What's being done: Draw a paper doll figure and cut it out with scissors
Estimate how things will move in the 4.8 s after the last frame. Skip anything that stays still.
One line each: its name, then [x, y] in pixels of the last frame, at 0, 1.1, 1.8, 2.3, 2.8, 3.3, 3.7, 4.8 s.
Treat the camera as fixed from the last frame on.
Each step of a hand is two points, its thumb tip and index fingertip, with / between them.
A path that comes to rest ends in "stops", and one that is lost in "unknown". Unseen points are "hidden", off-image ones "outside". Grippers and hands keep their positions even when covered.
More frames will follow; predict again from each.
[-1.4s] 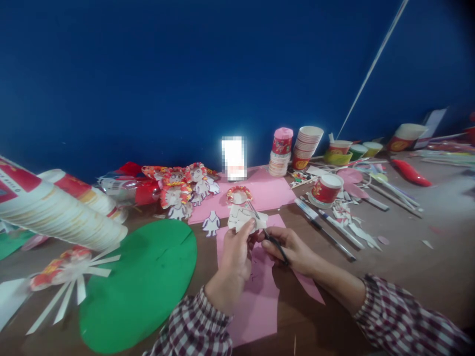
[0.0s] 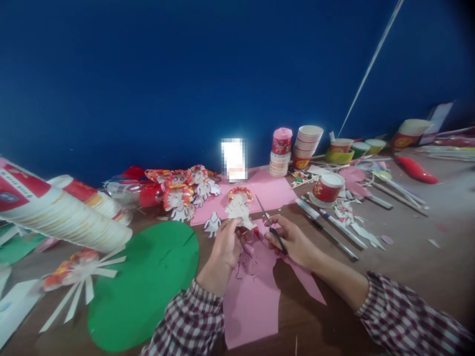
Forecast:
black-handled scissors: [270, 226] [286, 210] [285, 214] [277, 219] stops
white paper piece with drawn doll figure: [239, 212] [267, 228] [266, 221] [260, 226] [254, 225] stops
left hand: [243, 218]/[243, 219] [263, 230]/[263, 229] [266, 234]/[266, 228] [258, 226]/[258, 222] [255, 224]/[255, 218] [256, 225]/[256, 219] [254, 223]/[255, 218] [256, 223]/[251, 215]
right hand: [264, 233]/[268, 227] [276, 224]/[280, 212] [274, 227]/[277, 214] [269, 235]/[270, 218] [267, 234]/[267, 218] [267, 233]/[269, 220] stops

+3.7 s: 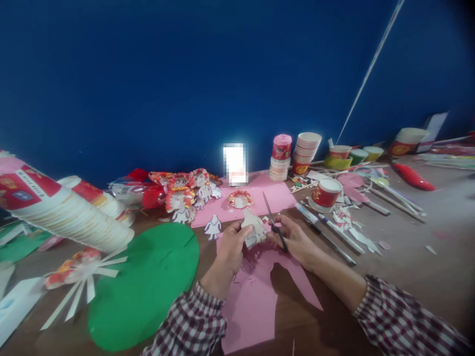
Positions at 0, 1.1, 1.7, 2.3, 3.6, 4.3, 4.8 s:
black-handled scissors: [272, 222] [273, 223] [273, 223] [275, 218] [278, 216] [276, 218] [279, 215]
right hand: [265, 235]/[270, 225] [264, 234]/[270, 225] [265, 233]/[273, 224] [267, 230]/[280, 227] [270, 226]/[274, 215] [269, 231]/[272, 217] [271, 225]/[274, 215]

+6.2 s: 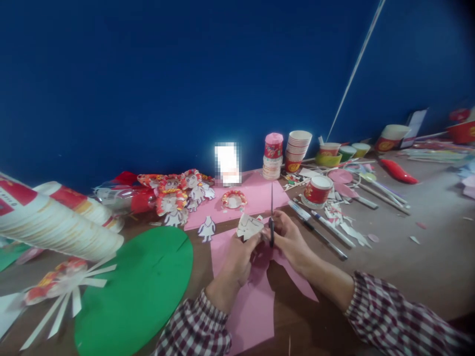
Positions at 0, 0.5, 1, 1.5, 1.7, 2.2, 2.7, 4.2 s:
black-handled scissors: [272, 220] [267, 221] [258, 230] [258, 234] stops
white paper piece with drawn doll figure: [250, 227] [240, 221] [236, 219] [237, 219] stops
left hand: [263, 232]/[263, 229] [250, 224]/[244, 222] [242, 222]/[240, 225] [245, 225]/[245, 227] stops
right hand: [263, 230]/[269, 215] [259, 234]/[260, 223] [254, 246]/[252, 235] [254, 248]/[252, 238] [255, 247]/[254, 238] [254, 250]/[252, 240] [255, 249]/[255, 242] [254, 247]/[256, 244]

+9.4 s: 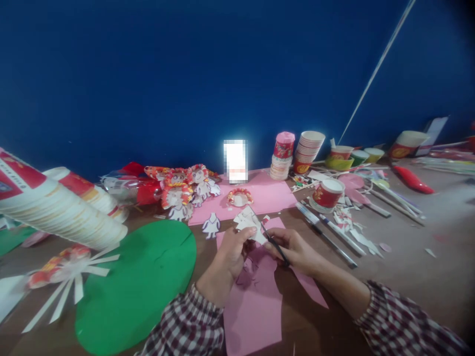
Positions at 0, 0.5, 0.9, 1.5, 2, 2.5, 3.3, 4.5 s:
black-handled scissors: [266, 235] [266, 236] [266, 236] [267, 236] [267, 237] [268, 236] [273, 227] [287, 214]
white paper piece with drawn doll figure: [249, 222] [249, 223] [249, 223] [252, 224] [252, 225] [252, 224] [241, 217] [262, 216]
right hand: [264, 247]/[264, 246] [262, 248]/[264, 248] [261, 248]/[263, 248] [265, 249]/[266, 248] [268, 250]/[266, 249] [268, 250]/[265, 250] [267, 235]/[267, 234] [277, 226]/[278, 217]

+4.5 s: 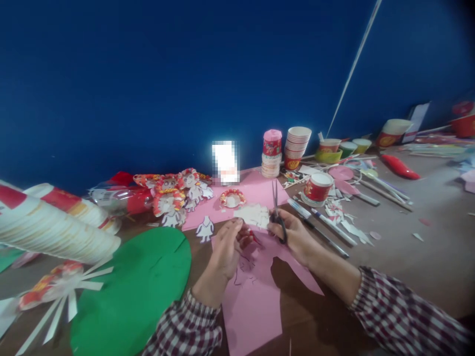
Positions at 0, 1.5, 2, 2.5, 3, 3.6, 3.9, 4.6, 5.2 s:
black-handled scissors: [276, 212] [266, 221] [256, 246] [258, 233] [263, 227] [260, 229] stops
white paper piece with drawn doll figure: [252, 216] [238, 215] [224, 208] [236, 214] [244, 217] [245, 219] stops
left hand: [243, 221]/[243, 223] [235, 218]/[231, 224] [222, 215]/[219, 218] [239, 222]/[236, 224] [252, 226]/[250, 223] [255, 228]/[254, 225] stops
right hand: [267, 225]/[268, 216] [259, 232]/[259, 224] [252, 256]/[253, 255] [254, 243]/[255, 242] [257, 237]/[255, 234] [254, 241]/[254, 238] [254, 242]/[254, 239] stops

